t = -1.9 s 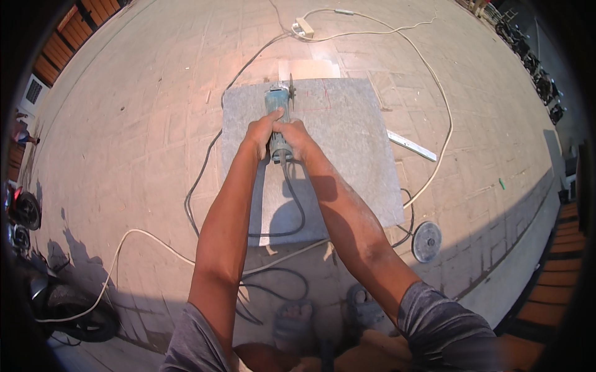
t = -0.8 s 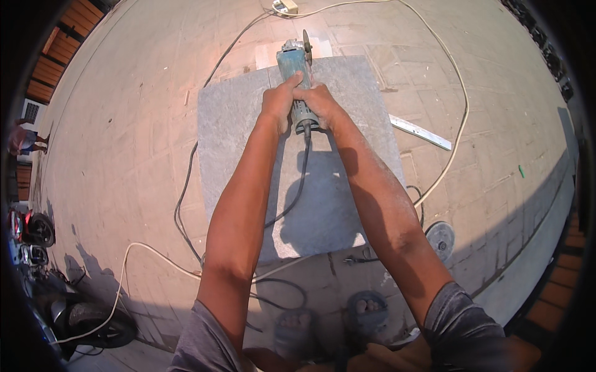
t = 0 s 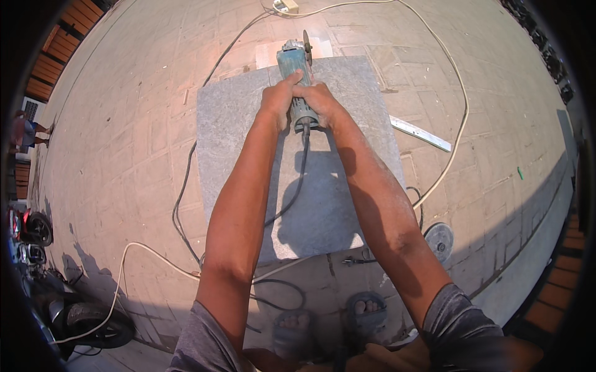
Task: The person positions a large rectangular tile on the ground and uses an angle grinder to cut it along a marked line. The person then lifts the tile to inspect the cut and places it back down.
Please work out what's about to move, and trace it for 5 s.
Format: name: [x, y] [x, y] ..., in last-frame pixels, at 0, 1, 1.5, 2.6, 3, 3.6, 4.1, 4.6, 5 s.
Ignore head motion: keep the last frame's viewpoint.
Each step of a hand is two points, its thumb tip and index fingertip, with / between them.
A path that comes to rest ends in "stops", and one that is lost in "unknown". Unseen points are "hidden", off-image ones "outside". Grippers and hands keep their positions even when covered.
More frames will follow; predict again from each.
teal angle grinder: [298, 83] [299, 84] [301, 90] [302, 100] [305, 105] [306, 111] [306, 114] [305, 105] [306, 105]
left hand: [299, 72]/[302, 85] [301, 71]/[306, 86] [302, 79]/[308, 93] [304, 87]/[309, 106] [306, 94]/[310, 109] [308, 99]/[310, 113] [310, 99]/[313, 115] [308, 94]/[312, 110] [298, 103]/[310, 120]
right hand: [290, 92]/[290, 90] [291, 91]/[290, 94] [292, 98]/[292, 102] [294, 107]/[293, 111] [296, 113]/[295, 118] [298, 119]/[298, 126] [299, 121]/[298, 126] [296, 114]/[297, 119] [299, 123]/[300, 110]

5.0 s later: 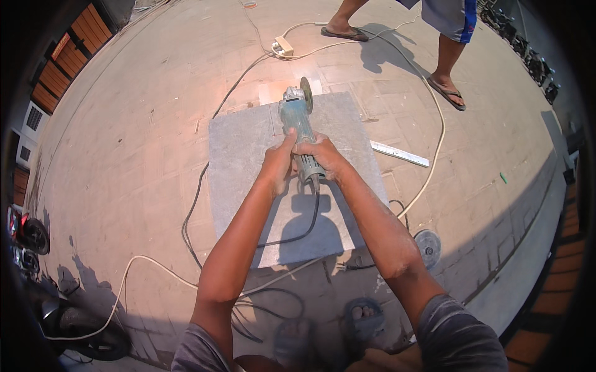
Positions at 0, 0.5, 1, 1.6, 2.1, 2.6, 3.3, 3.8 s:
teal angle grinder: [301, 133] [334, 168] [331, 166] [272, 123] [276, 119] [274, 119] [274, 121] [275, 125]
left hand: [295, 131]/[303, 146] [245, 256]/[259, 271] [276, 281]/[275, 294] [277, 124]/[280, 135] [280, 114]/[280, 124] [278, 114]/[279, 124] [279, 115]/[279, 125] [281, 120]/[282, 130]
right hand: [295, 147]/[296, 137] [334, 195]/[333, 179] [328, 197]/[329, 176] [267, 137]/[267, 133] [271, 128]/[273, 128] [269, 127]/[269, 126] [270, 128]/[268, 129] [272, 134]/[269, 135]

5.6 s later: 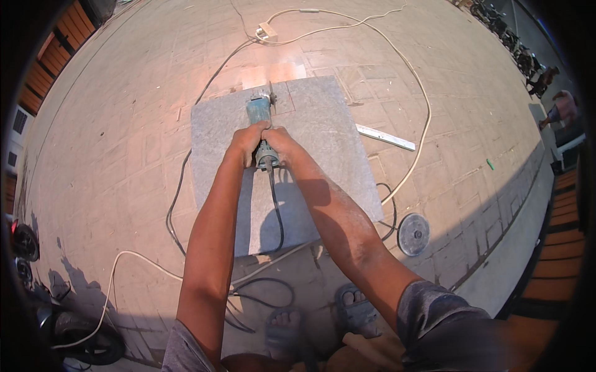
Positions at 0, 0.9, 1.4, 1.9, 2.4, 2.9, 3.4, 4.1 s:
teal angle grinder: [263, 128] [261, 129] [260, 117] [348, 145] [393, 189] [421, 192] [436, 190] [421, 186]
large gray tile: [281, 160] [281, 160] [281, 160] [276, 163] [276, 165] [279, 163] [264, 163] [250, 147]
left hand: [268, 123]/[268, 135] [268, 124]/[268, 137] [255, 125]/[257, 142] [229, 245]/[246, 251] [235, 249]/[253, 270] [256, 237]/[275, 251] [221, 236]/[235, 245] [170, 181]/[182, 183]
right hand: [258, 135]/[256, 137] [259, 136]/[257, 138] [255, 132]/[256, 127] [355, 182]/[343, 159] [405, 245]/[384, 208] [421, 227]/[408, 208] [432, 221]/[422, 205] [420, 226]/[409, 203]

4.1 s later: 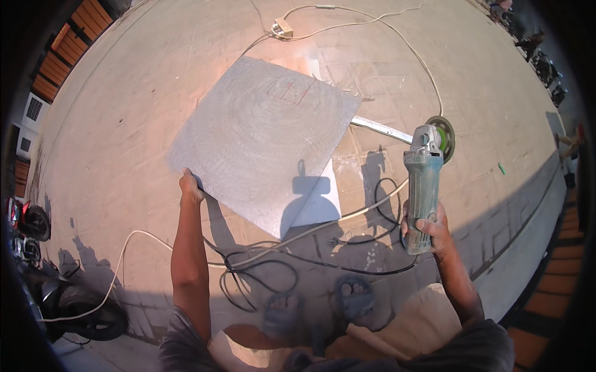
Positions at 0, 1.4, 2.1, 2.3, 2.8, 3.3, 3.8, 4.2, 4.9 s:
teal angle grinder: [424, 184] [418, 182] [401, 184] [367, 172] [283, 145] [288, 136] [293, 139] stops
large gray tile: [265, 138] [273, 118] [262, 151] [266, 144] [276, 140] stops
left hand: [186, 166]/[197, 169] [213, 133]/[210, 135] [193, 161]/[191, 163] [201, 152]/[197, 154] [210, 140]/[205, 143] [208, 145]/[203, 148] stops
right hand: [419, 223]/[412, 200] [415, 222]/[407, 198] [396, 227]/[391, 201] [366, 215]/[363, 190] [275, 173]/[281, 158] [276, 159]/[285, 143] [281, 159]/[288, 151] stops

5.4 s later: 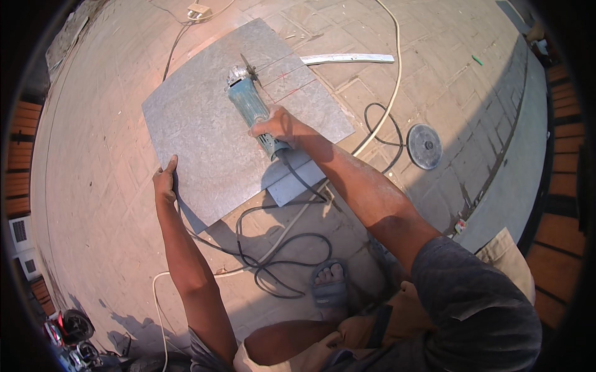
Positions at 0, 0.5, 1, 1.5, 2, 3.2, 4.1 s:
teal angle grinder: [253, 111] [258, 113] [263, 120] [266, 124] [265, 123] [270, 127] [267, 122]
right hand: [254, 133]/[257, 123] [260, 135]/[265, 126] [263, 145]/[266, 133] [266, 149]/[270, 138] [264, 145]/[269, 140] [269, 147]/[272, 142] [266, 140]/[268, 134]

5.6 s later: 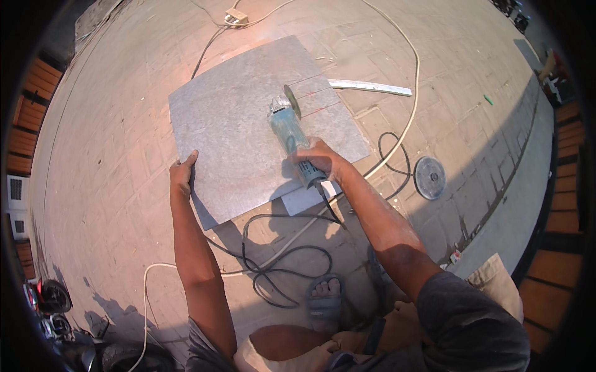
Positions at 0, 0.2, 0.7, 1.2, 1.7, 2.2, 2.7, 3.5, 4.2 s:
teal angle grinder: [293, 140] [294, 138] [312, 118] [401, 98] [415, 101] [424, 117] [418, 122] [435, 138] [444, 145]
large gray tile: [263, 128] [263, 128] [262, 127] [275, 134] [279, 133] [281, 137] [284, 136] [267, 148] [279, 145]
left hand: [196, 153]/[193, 157] [198, 152]/[194, 157] [197, 154]/[195, 160] [231, 174]/[228, 180] [230, 180]/[231, 182] [238, 189]/[249, 188] [199, 115]/[173, 115] [191, 161]/[179, 183] [212, 185]/[216, 197]
right hand: [293, 158]/[293, 156] [293, 157]/[294, 153] [313, 144]/[308, 127] [401, 128]/[385, 107] [417, 135]/[397, 112] [425, 145]/[402, 121] [423, 147]/[402, 118] [437, 158]/[421, 127] [442, 175]/[431, 141]

